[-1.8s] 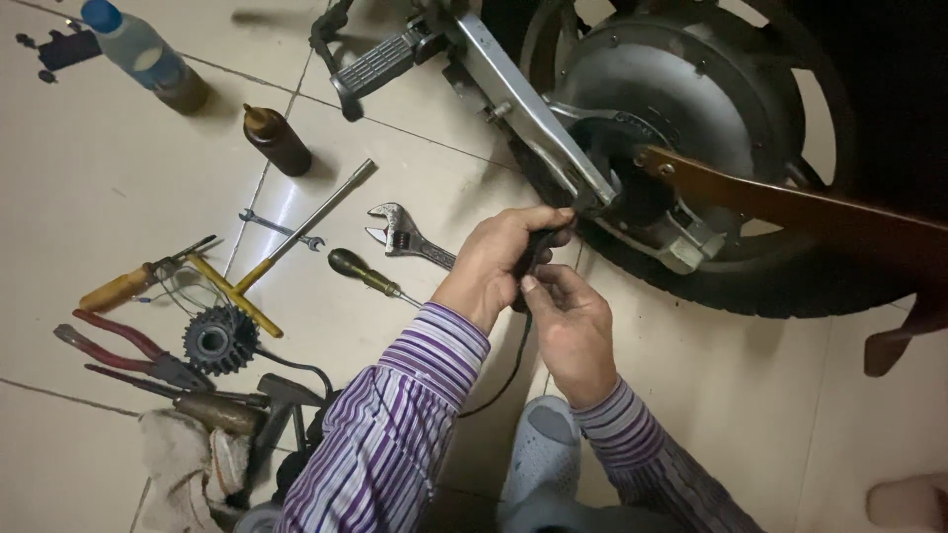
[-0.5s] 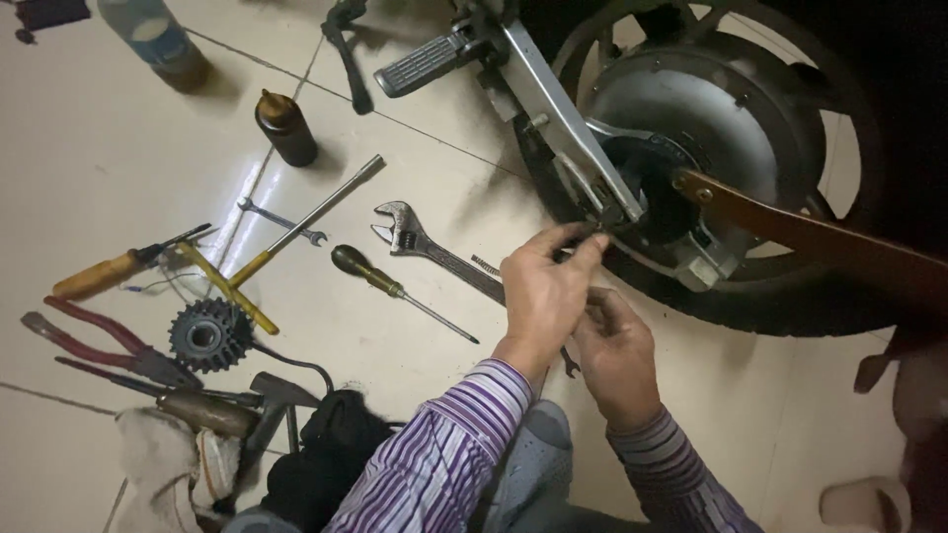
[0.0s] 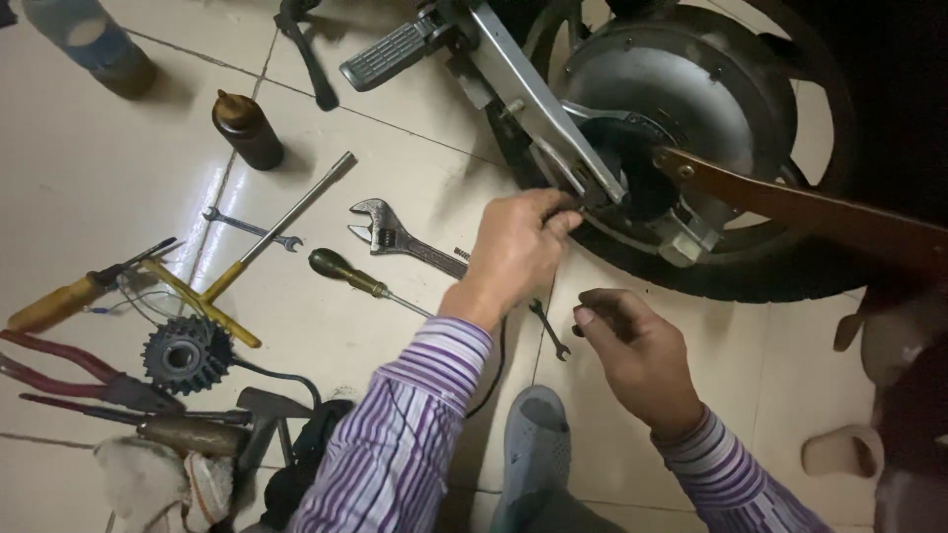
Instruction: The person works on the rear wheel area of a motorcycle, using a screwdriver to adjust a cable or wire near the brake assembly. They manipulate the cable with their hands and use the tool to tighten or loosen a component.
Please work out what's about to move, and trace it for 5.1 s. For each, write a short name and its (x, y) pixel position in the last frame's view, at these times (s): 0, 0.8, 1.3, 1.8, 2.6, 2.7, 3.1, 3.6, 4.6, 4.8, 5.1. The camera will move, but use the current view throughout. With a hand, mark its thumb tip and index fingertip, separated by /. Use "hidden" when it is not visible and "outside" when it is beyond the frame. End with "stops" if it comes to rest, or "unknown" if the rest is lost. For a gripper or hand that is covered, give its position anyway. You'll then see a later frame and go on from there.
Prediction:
yellow-handled screwdriver: (89, 286) (89, 286) (110, 274) (243, 271) (498, 263) (501, 263) (501, 268) (504, 263) (505, 273) (513, 280) (520, 275)
black cable: (501, 355) (433, 418) (433, 418) (433, 418) (588, 342) (587, 342) (571, 340) (564, 338) (575, 331) (569, 326) (568, 325)
left hand: (576, 211)/(576, 204) (490, 238)/(480, 220) (84, 278)/(69, 262) unknown
right hand: (581, 313)/(582, 302) (476, 398)/(468, 361) (449, 475)/(442, 442) (441, 353)/(447, 342) (579, 233)/(572, 217) stops

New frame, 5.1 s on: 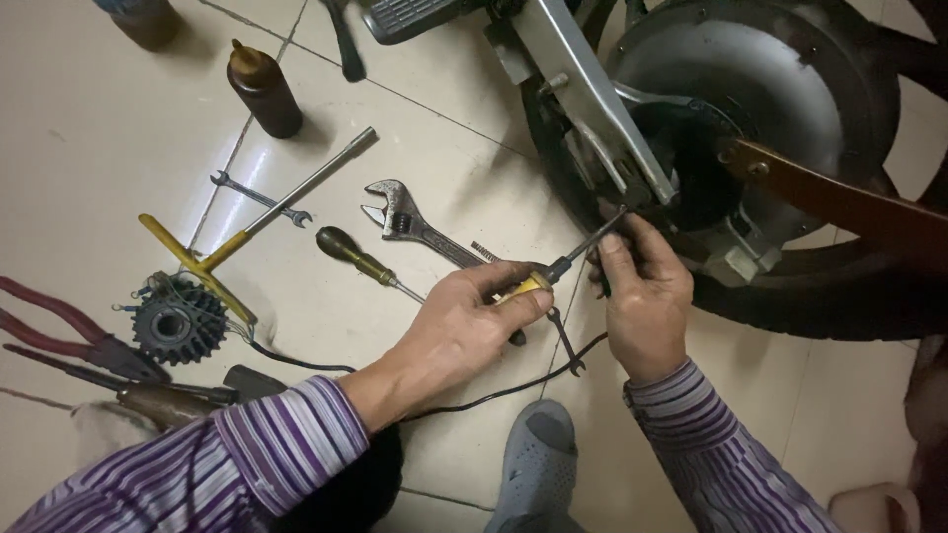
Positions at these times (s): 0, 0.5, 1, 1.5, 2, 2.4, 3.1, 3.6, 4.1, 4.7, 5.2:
yellow-handled screwdriver: (545, 278) (540, 275) (548, 284) (538, 270) (535, 268) (522, 255) (527, 258) (596, 306) (539, 278) (542, 291) (545, 280)
left hand: (547, 295)/(542, 275) (541, 297)/(536, 262) (550, 305)/(544, 275) (540, 289)/(535, 258) (538, 284)/(533, 253) (522, 273)/(521, 239) (530, 275)/(528, 245) (577, 317)/(580, 316) (543, 302)/(538, 268) (550, 310)/(546, 283) (547, 303)/(549, 279)
right hand: (609, 238)/(603, 224) (608, 238)/(601, 223) (613, 239)/(605, 220) (610, 238)/(603, 223) (608, 238)/(603, 224) (609, 240)/(605, 221) (608, 235)/(605, 220) (611, 239)/(595, 218) (605, 226)/(591, 242) (588, 227)/(588, 218) (623, 218)/(583, 218)

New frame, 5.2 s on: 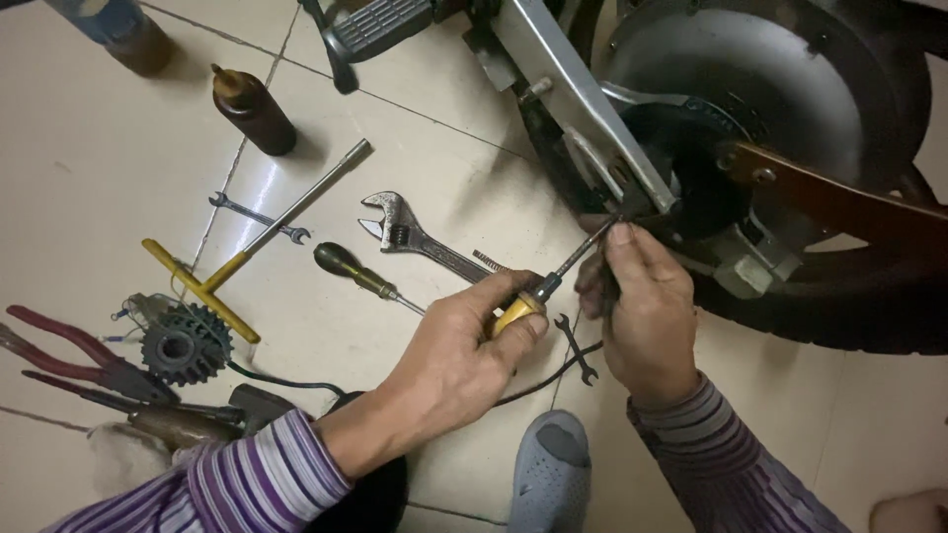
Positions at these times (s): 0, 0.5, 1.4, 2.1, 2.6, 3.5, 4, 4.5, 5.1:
yellow-handled screwdriver: (536, 298) (534, 293) (537, 295) (532, 278) (546, 288) (379, 292) (363, 277) (366, 313) (366, 313)
black cable: (590, 349) (599, 358) (598, 353) (598, 353) (600, 370) (590, 363) (577, 367) (552, 370) (539, 360)
left hand: (538, 323)/(542, 295) (538, 315)/(540, 292) (540, 314)/(546, 287) (536, 301)/(547, 292) (536, 309)/(544, 282) (391, 311)/(371, 304) (373, 311)/(359, 311) (614, 226)/(613, 236) (615, 222)/(606, 223)
right hand: (618, 228)/(577, 229) (612, 255)/(584, 264) (617, 233)/(589, 238) (621, 225)/(599, 240) (604, 218)/(605, 249) (626, 362)/(596, 351) (638, 330)/(610, 302) (560, 340)/(541, 321) (548, 317)/(528, 307)

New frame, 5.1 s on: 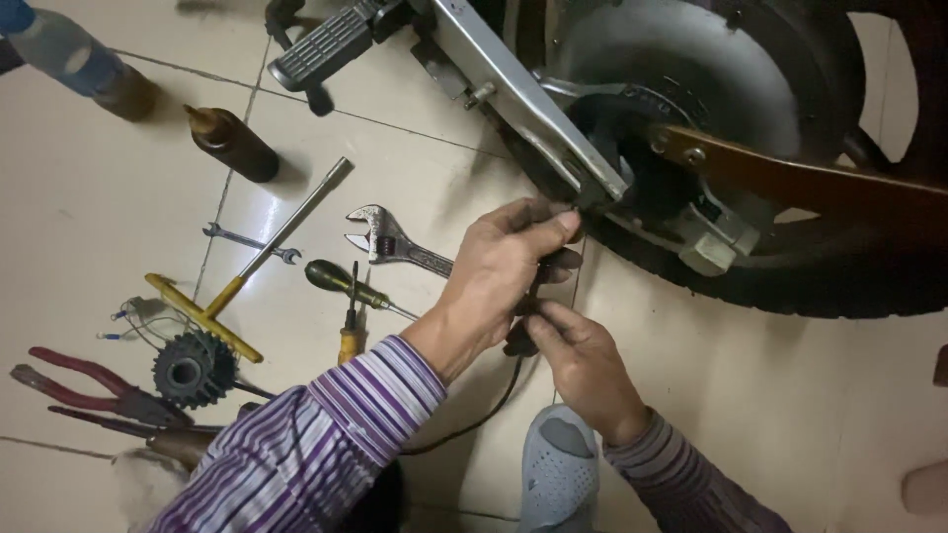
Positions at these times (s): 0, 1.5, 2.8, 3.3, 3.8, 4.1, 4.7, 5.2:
black cable: (520, 355) (496, 370) (521, 373) (529, 372) (526, 378) (485, 376) (473, 359) (453, 348)
left hand: (573, 214)/(570, 215) (563, 210)/(571, 215) (576, 217)/(579, 215) (575, 220)/(578, 214) (573, 216)/(580, 221) (576, 212)/(571, 215) (577, 219)/(573, 196) (565, 218)/(542, 225)
right hand: (524, 312)/(508, 304) (502, 320)/(489, 346) (532, 332)/(520, 360) (540, 333)/(521, 344) (538, 337)/(521, 342) (497, 324)/(479, 339) (489, 326)/(465, 302) (501, 326)/(475, 322)

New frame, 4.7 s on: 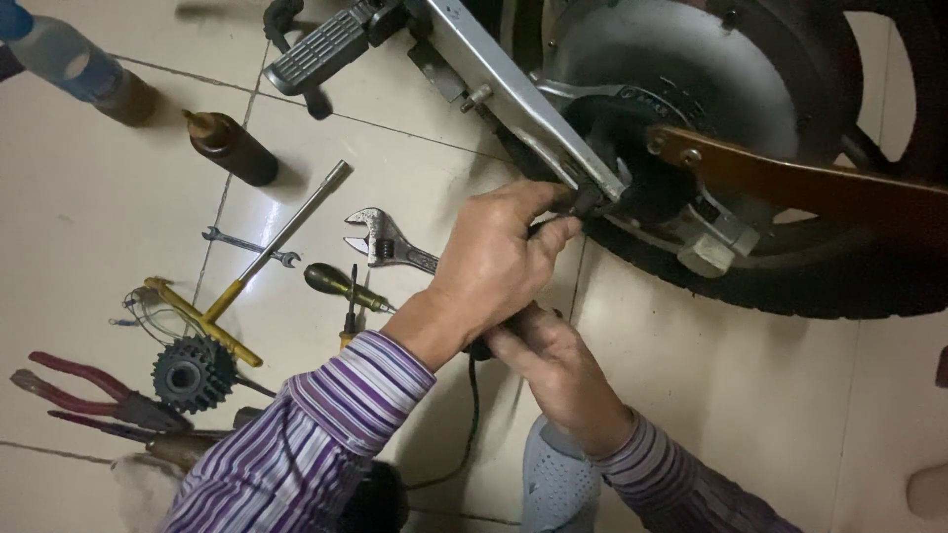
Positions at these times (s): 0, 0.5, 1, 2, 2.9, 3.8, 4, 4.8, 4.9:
black cable: (472, 363) (453, 352) (497, 363) (508, 372) (506, 375) (505, 368) stops
left hand: (576, 222)/(572, 199) (564, 221)/(541, 228) (573, 215)/(571, 210) (573, 211)/(575, 230) (574, 217)/(567, 224) (568, 218)/(558, 223) (572, 211)/(557, 237) (577, 222)/(566, 231) (576, 219)/(567, 236)
right hand: (489, 330)/(464, 305) (500, 330)/(475, 325) (519, 319)/(501, 336) (516, 320)/(503, 340) (513, 324)/(506, 347) (505, 326)/(495, 327) stops

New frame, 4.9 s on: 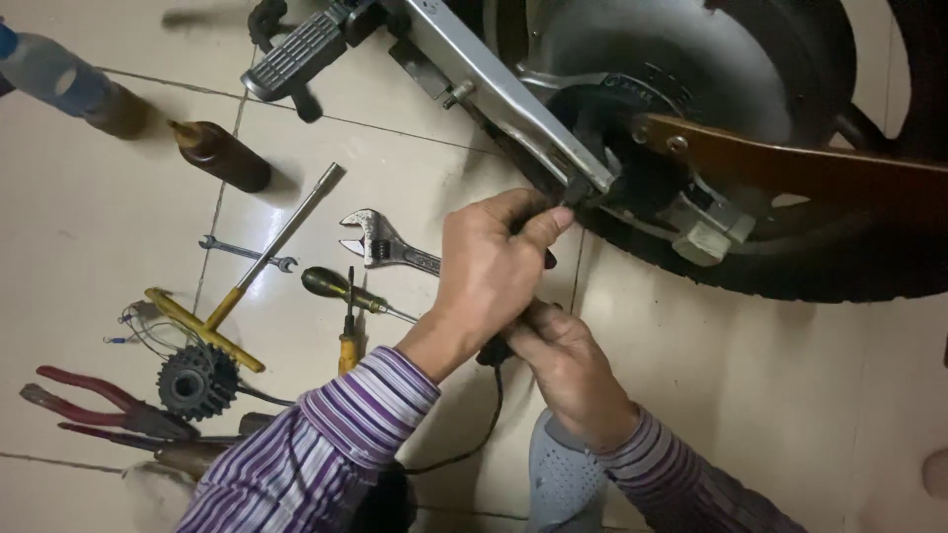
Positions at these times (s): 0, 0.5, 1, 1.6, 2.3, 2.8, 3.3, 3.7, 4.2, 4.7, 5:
black cable: (496, 367) (495, 363) (500, 362) (495, 367) (479, 356) (494, 352) (490, 352) (466, 357) (482, 406) (482, 398) (482, 398)
left hand: (567, 215)/(558, 233) (574, 221)/(562, 236) (564, 214)/(562, 233) (571, 222)/(556, 232) (562, 225)/(556, 231) (563, 213)/(572, 230) (557, 215)/(556, 223) (449, 226)/(450, 208) (121, 357)/(104, 358) (335, 404)/(309, 389) (337, 392)/(321, 370)
right hand: (502, 324)/(485, 327) (510, 314)/(493, 336) (503, 325)/(492, 328) (504, 330)/(485, 316) (503, 331)/(505, 346) (500, 329)/(492, 331) (506, 328)/(496, 331) (526, 326)/(519, 318) (526, 374)/(522, 358) (485, 419)/(489, 369) (492, 422)/(489, 357)

